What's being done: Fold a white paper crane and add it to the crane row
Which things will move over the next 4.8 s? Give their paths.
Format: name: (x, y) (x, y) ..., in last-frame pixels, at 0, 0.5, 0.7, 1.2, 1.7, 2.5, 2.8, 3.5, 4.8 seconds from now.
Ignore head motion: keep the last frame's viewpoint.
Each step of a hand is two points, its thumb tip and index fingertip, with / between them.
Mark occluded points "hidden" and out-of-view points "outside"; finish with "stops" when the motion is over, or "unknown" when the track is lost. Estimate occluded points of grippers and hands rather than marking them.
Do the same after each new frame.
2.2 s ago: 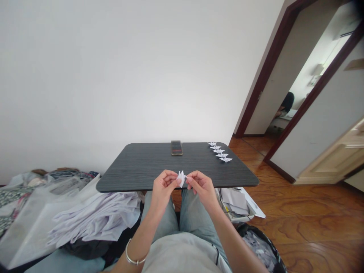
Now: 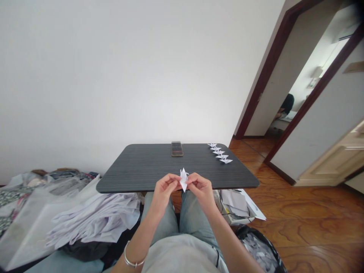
right hand: (186, 183)/(187, 186) (188, 180)/(188, 180) (185, 181)/(186, 181) (183, 183)/(190, 178) (182, 184)/(185, 181) (184, 180)/(188, 181) (183, 181)/(186, 180) (185, 182)/(186, 183) (181, 184)/(184, 187)

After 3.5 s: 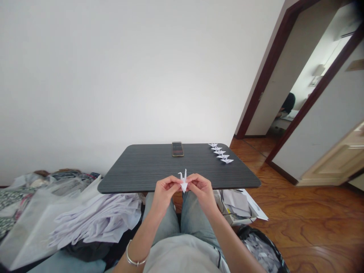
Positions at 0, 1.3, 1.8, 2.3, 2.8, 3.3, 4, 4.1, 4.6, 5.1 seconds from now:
white paper crane: (184, 184) (184, 188) (178, 180) (181, 184) stops
left hand: (184, 184)/(183, 184) (184, 184)/(178, 178) (177, 179)/(171, 175) (173, 175)/(179, 189) (177, 178)/(173, 191) (175, 178)/(173, 190) (181, 180)/(178, 188) (181, 180)/(177, 189) (179, 180)/(176, 190) (179, 180)/(174, 191)
right hand: (186, 183)/(187, 183) (182, 184)/(185, 188) (182, 183)/(183, 187) (184, 185)/(187, 194) (187, 182)/(190, 191) (190, 180)/(194, 191) (186, 180)/(188, 187) (185, 181)/(188, 188) (188, 181)/(192, 189) (188, 182)/(192, 190)

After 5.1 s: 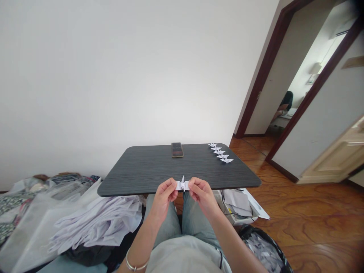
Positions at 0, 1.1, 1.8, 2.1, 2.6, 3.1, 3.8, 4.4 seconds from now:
white paper crane: (183, 186) (180, 186) (202, 171) (230, 168) (231, 165) stops
left hand: (178, 182)/(174, 193) (176, 178)/(177, 177) (164, 171)/(165, 169) (151, 171)/(151, 170) (148, 170)/(149, 169) stops
right hand: (188, 183)/(192, 191) (185, 180)/(192, 189) (209, 171)/(212, 179) (235, 166)/(238, 173) (236, 163)/(236, 167) (236, 161)/(238, 167) (236, 161)/(236, 165) (247, 156)/(244, 159)

